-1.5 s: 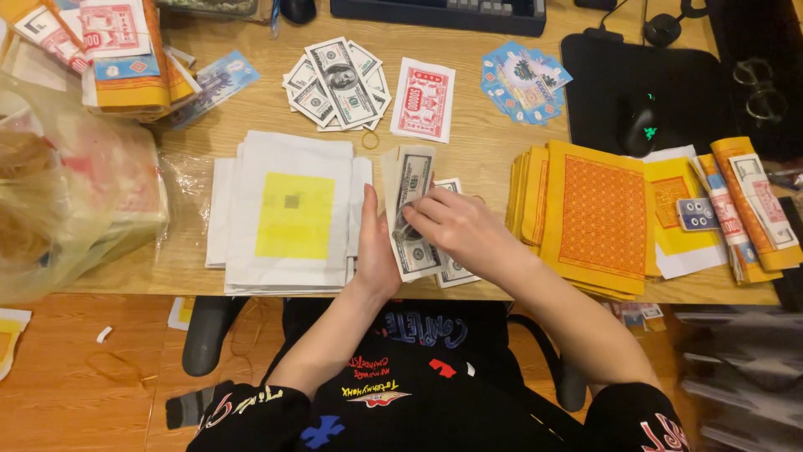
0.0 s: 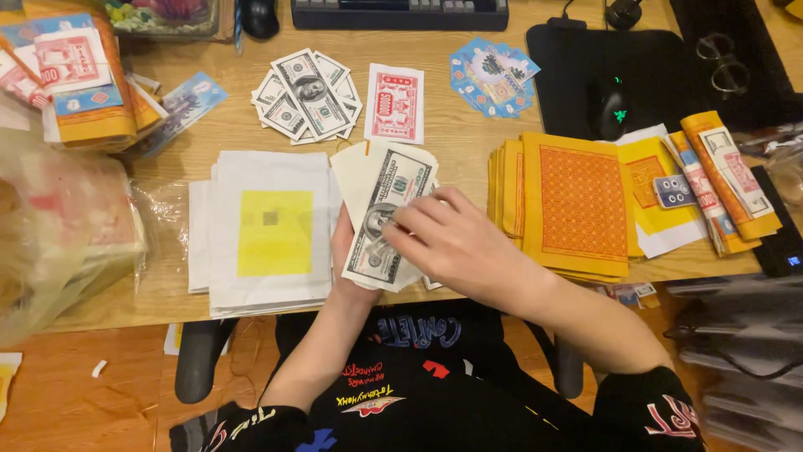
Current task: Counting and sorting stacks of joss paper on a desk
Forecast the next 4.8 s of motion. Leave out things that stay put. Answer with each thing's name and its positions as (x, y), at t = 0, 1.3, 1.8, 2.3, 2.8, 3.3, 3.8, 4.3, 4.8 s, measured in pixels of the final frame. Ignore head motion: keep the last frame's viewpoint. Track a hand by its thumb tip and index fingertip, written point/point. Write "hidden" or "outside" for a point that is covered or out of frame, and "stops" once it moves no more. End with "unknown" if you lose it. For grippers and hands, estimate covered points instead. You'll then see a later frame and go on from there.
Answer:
thick stack of joss dollar bills: (388, 216) (388, 216) (384, 220) (380, 218) (372, 216) (373, 215) (378, 216) (413, 192) (389, 172)
red lighter: hidden (374, 217) (374, 219) (374, 222) (373, 225) (363, 239) (364, 245) (386, 219) (449, 196)
left hand: (340, 191)/(402, 177) (321, 213)/(380, 194) (321, 198)/(386, 183) (293, 201)/(366, 190) (289, 197)/(357, 174) (280, 203)/(335, 149) (329, 183)/(355, 161) (347, 194)/(376, 185) (374, 201)/(365, 183)
right hand: (392, 241)/(393, 233) (386, 228)/(388, 219) (382, 254)/(374, 244) (372, 240)/(380, 241) (372, 227)/(373, 210) (366, 239)/(375, 237) (354, 250)/(348, 228) (385, 219)/(379, 202) (434, 198)/(431, 179)

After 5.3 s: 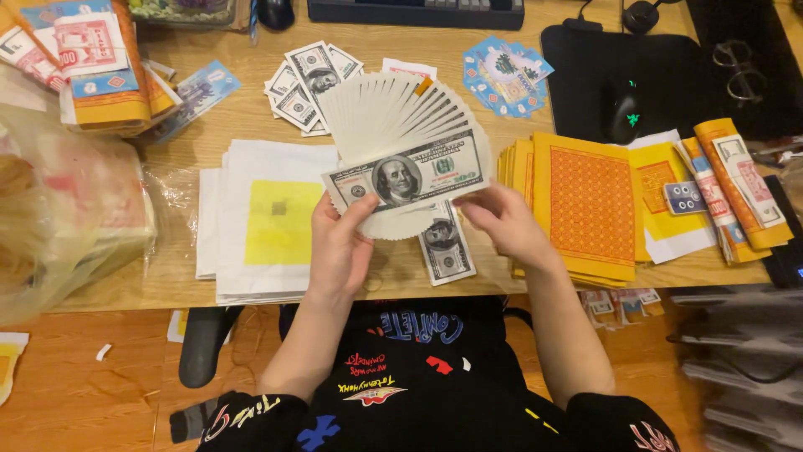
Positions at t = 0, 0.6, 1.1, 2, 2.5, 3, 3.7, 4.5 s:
thick stack of joss dollar bills: (405, 161) (426, 197) (430, 201) (425, 200) (436, 218) (413, 208) stops
red lighter: (468, 208) (479, 222) stops
small bunch of joss dollar bills: hidden hidden hidden hidden hidden (469, 220) (416, 220) (433, 197)
left hand: (378, 196)/(366, 175) (412, 213)/(403, 211) (412, 216)/(405, 211) (410, 218)/(404, 211) (421, 230)/(383, 168) (437, 241)/(437, 211) (448, 240)/(450, 216) (413, 224)/(416, 206)
right hand: (456, 203)/(451, 194) (466, 196)/(504, 124) (462, 189)/(475, 133) (474, 170)/(475, 166) (492, 209)/(496, 152) (480, 202)/(490, 139) (435, 203)/(440, 151) (479, 179)/(480, 166)

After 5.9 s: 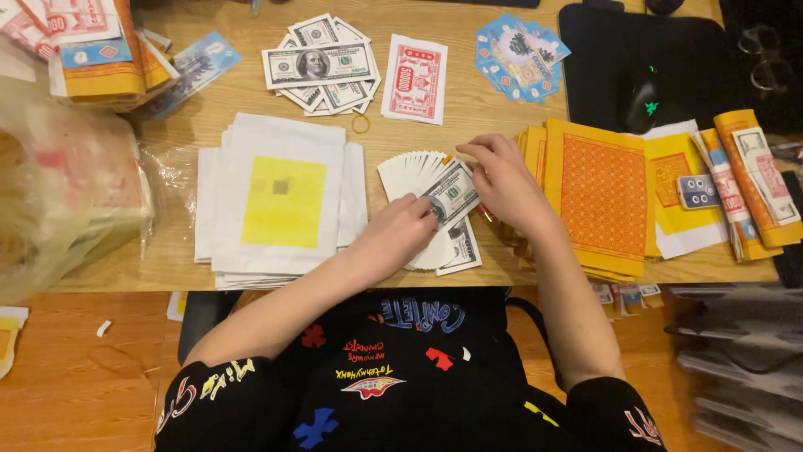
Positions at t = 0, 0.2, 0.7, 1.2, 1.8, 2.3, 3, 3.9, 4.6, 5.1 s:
left hand: (433, 226)/(429, 228) (430, 227)/(425, 229) (431, 228)/(427, 229) (427, 227)/(437, 176) (428, 227)/(443, 190) (427, 226)/(444, 178) (440, 195)/(443, 192) (436, 196)/(434, 199) (429, 192)/(428, 197) (433, 199)/(432, 204)
right hand: (477, 168)/(457, 151) (471, 174)/(452, 152) (466, 172)/(448, 155) (464, 181)/(454, 172) (445, 161)/(437, 152) (441, 164)/(434, 155) (463, 185)/(460, 143) (465, 191)/(465, 157) (457, 202)/(461, 163) (468, 183)/(463, 157)

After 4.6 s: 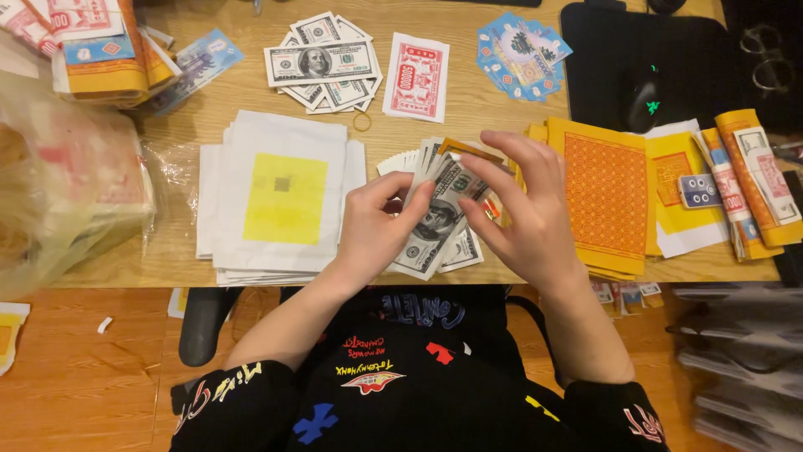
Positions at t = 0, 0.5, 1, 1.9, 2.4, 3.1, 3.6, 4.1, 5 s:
bunch of joss dollar bills with an orange slip: (438, 213) (442, 213) (449, 204) (448, 196) (450, 191) (454, 198) (442, 206) (446, 209) (449, 211)
left hand: (431, 187)/(429, 192) (434, 195)/(434, 199) (436, 207)/(438, 206) (434, 199)/(438, 191) (427, 196)/(432, 190) (429, 203)/(433, 196) (420, 177)/(432, 181) (430, 178)/(441, 183) (441, 175)/(454, 179)
right hand: (458, 197)/(463, 157) (470, 178)/(464, 152) (464, 183)/(459, 170) (464, 184)/(470, 153) (461, 194)/(460, 203) (470, 187)/(485, 192) (474, 198)/(500, 154) (478, 186)/(482, 175) (479, 185)/(489, 193)

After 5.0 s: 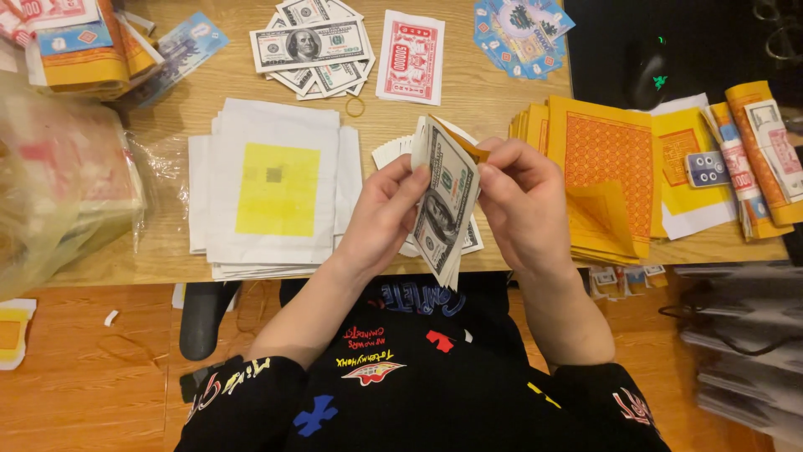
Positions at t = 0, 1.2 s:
left hand: (434, 160)/(448, 164) (431, 202)/(441, 187)
right hand: (475, 169)/(486, 177) (458, 164)/(442, 150)

